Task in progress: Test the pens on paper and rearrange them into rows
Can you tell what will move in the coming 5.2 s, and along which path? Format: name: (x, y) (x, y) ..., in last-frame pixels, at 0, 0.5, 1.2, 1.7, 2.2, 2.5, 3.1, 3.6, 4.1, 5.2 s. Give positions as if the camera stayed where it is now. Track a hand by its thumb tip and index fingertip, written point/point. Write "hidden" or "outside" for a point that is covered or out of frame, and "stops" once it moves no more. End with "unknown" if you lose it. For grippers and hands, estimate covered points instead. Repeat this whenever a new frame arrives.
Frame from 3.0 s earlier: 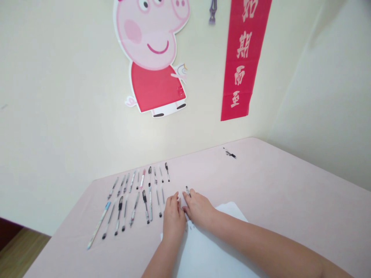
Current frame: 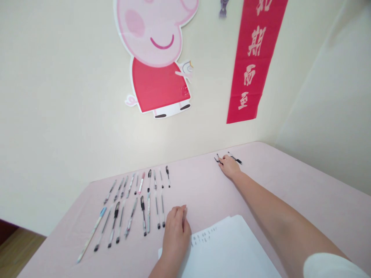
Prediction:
left hand: (183, 220)/(187, 208) (183, 220)/(188, 208) (183, 220)/(188, 208) (184, 220)/(188, 209) (183, 219)/(187, 209) (181, 217)/(186, 209) (182, 217)/(186, 209) (181, 216)/(186, 208) (171, 211)/(173, 203) (186, 217)/(190, 214)
right hand: (220, 164)/(219, 160) (217, 165)/(217, 164) (219, 168)/(224, 163) (225, 169)/(222, 167) (229, 164)/(225, 162) (231, 165)/(228, 163) (229, 168)/(226, 163) (235, 168)/(230, 163) (226, 178)/(222, 179) (228, 166)/(225, 166)

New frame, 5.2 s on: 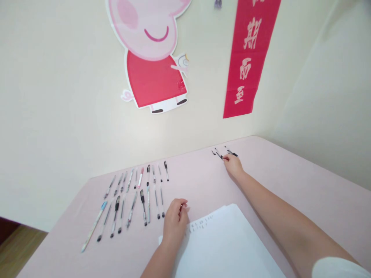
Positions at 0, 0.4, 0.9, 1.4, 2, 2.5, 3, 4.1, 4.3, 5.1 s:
slim translucent gel pen: (162, 201) (162, 201) (162, 201) (162, 201) (162, 201) (162, 201) (162, 201) (165, 196) (173, 195) (201, 198)
left hand: (183, 207)/(187, 204) (188, 213)/(195, 213) (188, 212)/(195, 213) (188, 213)/(194, 213) (193, 214)/(198, 216) (189, 217)/(191, 222) (180, 213)/(184, 215) (166, 208)/(167, 205) (171, 207)/(173, 199) (195, 211)/(191, 203)
right hand: (224, 160)/(221, 159) (222, 159)/(220, 160) (222, 159)/(223, 155) (222, 158)/(222, 157) (199, 187)/(198, 187) (195, 208)/(195, 208) (193, 206)/(194, 207) (192, 207)/(193, 206) (193, 206)/(193, 206) (200, 187)/(198, 189)

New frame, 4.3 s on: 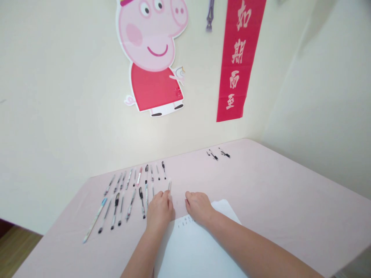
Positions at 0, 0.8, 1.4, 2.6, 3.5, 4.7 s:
slim translucent gel pen: (169, 189) (194, 191) (192, 191) (187, 191) (192, 186) (170, 195)
left hand: (167, 200)/(170, 193) (189, 202)/(186, 196) (187, 201)/(189, 205) (183, 201)/(183, 205) (183, 201)/(183, 203) (178, 194)/(177, 192)
right hand: (188, 199)/(188, 200) (193, 182)/(192, 184) (195, 179)/(192, 183) (201, 176)/(202, 179) (200, 178)/(201, 180) unknown

